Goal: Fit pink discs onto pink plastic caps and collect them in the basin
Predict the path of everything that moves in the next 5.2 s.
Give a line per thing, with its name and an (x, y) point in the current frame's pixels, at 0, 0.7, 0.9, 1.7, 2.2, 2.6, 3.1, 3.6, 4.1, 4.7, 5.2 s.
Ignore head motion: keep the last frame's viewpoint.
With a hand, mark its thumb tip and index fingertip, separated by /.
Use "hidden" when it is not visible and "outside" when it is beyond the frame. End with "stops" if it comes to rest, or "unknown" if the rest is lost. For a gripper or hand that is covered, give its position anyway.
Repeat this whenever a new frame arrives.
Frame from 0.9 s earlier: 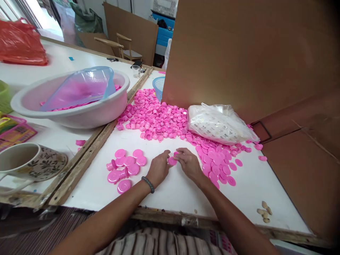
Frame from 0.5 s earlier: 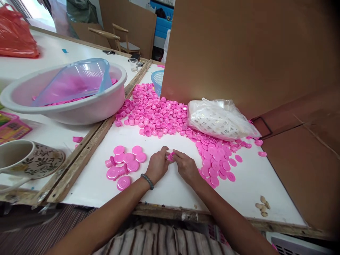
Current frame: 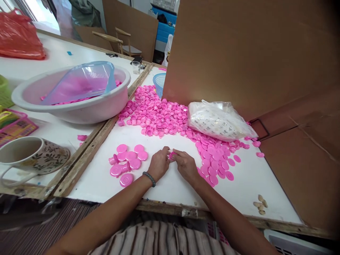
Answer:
pink plastic disc: (171, 157) (171, 161) (170, 163) (170, 164) (169, 164) (152, 159) (145, 153) stops
pink plastic disc: hidden hidden hidden hidden hidden hidden (183, 165) (180, 163) (178, 163) (176, 167) (176, 166)
left hand: (170, 159)/(171, 151) (172, 161)/(169, 158) (173, 161)/(167, 159) (171, 165)/(167, 159) (171, 165)/(168, 161) (153, 159)/(150, 154) (168, 162)/(168, 156) (181, 165)/(181, 155) (178, 166)/(180, 153) (179, 165)/(171, 162) (176, 165)/(171, 162)
right hand: (176, 157)/(170, 157) (177, 158)/(173, 152) (172, 165)/(168, 156) (169, 166)/(167, 162) (172, 169)/(171, 159) (184, 166)/(183, 160) (182, 132)/(182, 136) (187, 165)/(183, 168) (185, 165)/(182, 169) (177, 169)/(174, 162) (173, 170)/(172, 167)

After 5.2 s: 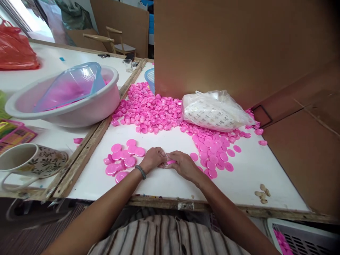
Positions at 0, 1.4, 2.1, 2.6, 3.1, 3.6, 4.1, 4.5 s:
pink plastic disc: (170, 161) (171, 162) (144, 160) (137, 158) stops
pink plastic disc: hidden hidden (177, 147) (176, 147) (166, 144) (164, 145) stops
left hand: (171, 161)/(165, 157) (176, 158)/(169, 156) (140, 157)/(137, 157) (173, 147)/(171, 144) (165, 145)/(167, 144) (166, 150)/(164, 141) stops
right hand: (168, 166)/(166, 162) (172, 165)/(171, 155) (177, 151)/(176, 154) (171, 129)/(171, 132) (173, 127)/(173, 129) (168, 135)/(167, 137) (171, 147)/(163, 148) (170, 148)/(163, 147)

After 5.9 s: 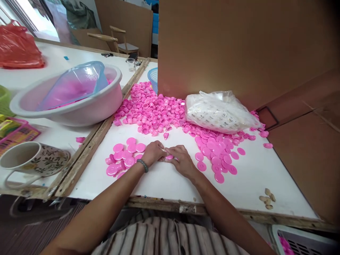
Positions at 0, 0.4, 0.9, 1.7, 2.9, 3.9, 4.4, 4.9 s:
pink plastic disc: (169, 157) (168, 162) (169, 163) (156, 156) (152, 152) stops
left hand: (171, 155)/(163, 150) (172, 159)/(164, 152) (173, 158)/(163, 158) (157, 156)/(154, 154) (177, 158)/(179, 149) (178, 153)/(171, 149) (178, 154)/(172, 151) (179, 156)/(171, 153)
right hand: (167, 160)/(164, 149) (169, 163)/(168, 156) (168, 164)/(166, 158) (168, 140)/(172, 146) (183, 157)/(180, 161) (177, 156)/(174, 152) (175, 158)/(176, 153) (175, 160)/(176, 154)

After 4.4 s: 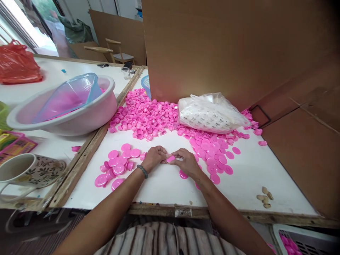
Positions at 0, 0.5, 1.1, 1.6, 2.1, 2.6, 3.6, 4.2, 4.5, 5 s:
pink plastic disc: (171, 159) (172, 159) (163, 162) (146, 163) stops
pink plastic disc: (183, 165) (183, 165) (183, 165) (183, 165) (185, 165) (186, 165) (172, 155) stops
left hand: (173, 155)/(167, 153) (175, 158)/(166, 155) (159, 156)/(159, 156) (144, 154)/(143, 149) (140, 144)/(137, 142) (189, 164)/(182, 160) (174, 157)/(172, 151) (173, 158)/(172, 151) (174, 154)/(170, 153) (176, 155)/(169, 154)
right hand: (171, 160)/(171, 155) (171, 162)/(171, 156) (169, 151)/(168, 149) (168, 142)/(169, 143) (176, 156)/(171, 156) (186, 152)/(182, 150) (178, 154)/(174, 156) (175, 155)/(172, 157) (176, 153)/(173, 148) (172, 158)/(170, 154)

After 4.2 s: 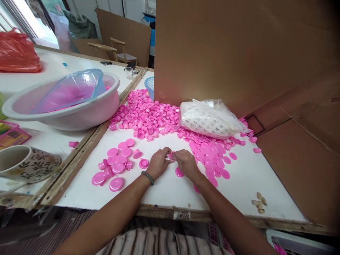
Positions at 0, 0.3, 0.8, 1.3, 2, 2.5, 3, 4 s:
pink plastic disc: (171, 157) (173, 159) (173, 159) (174, 158) (175, 161) (156, 157) (145, 167) (145, 167)
pink plastic disc: (180, 172) (180, 172) (180, 172) (180, 172) (180, 172) (180, 172) (181, 171) (173, 159)
left hand: (172, 160)/(172, 153) (174, 156)/(169, 155) (176, 157)/(168, 156) (176, 159)/(169, 155) (175, 159)/(169, 155) (157, 155)/(154, 153) (183, 173)/(178, 167) (173, 162)/(174, 156)
right hand: (175, 157)/(172, 159) (176, 154)/(173, 150) (172, 160)/(170, 155) (173, 161)/(172, 154) (172, 163)/(171, 156) (183, 145)/(179, 141) (179, 150)/(179, 152) (179, 159)/(176, 164)

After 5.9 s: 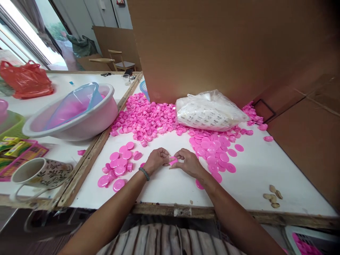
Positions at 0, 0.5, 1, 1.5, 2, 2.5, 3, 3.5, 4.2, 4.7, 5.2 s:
pink plastic disc: (173, 161) (173, 162) (162, 160) (151, 159) (140, 158) stops
pink plastic disc: hidden hidden hidden hidden (194, 165) (175, 159) (171, 154) (170, 152) (171, 156) stops
pink plastic cap: hidden hidden hidden hidden hidden (181, 148) (181, 150) (170, 149) hidden hidden hidden
left hand: (174, 159)/(169, 156) (173, 161)/(170, 157) (143, 148)/(143, 146) (145, 151)/(143, 150) (192, 161)/(191, 164) (175, 161)/(174, 156) (167, 157)/(171, 155) (168, 156)/(169, 147) (171, 154)/(167, 153) (172, 153)/(165, 151) (170, 157)/(164, 153)
right hand: (172, 165)/(173, 158) (172, 163)/(171, 160) (157, 159)/(159, 153) (179, 138)/(178, 136) (196, 150)/(195, 149) (181, 150)/(181, 154) (180, 153)/(180, 157) (172, 151)/(172, 156) (173, 150)/(172, 148) (170, 157)/(169, 157) (168, 159)/(166, 154)

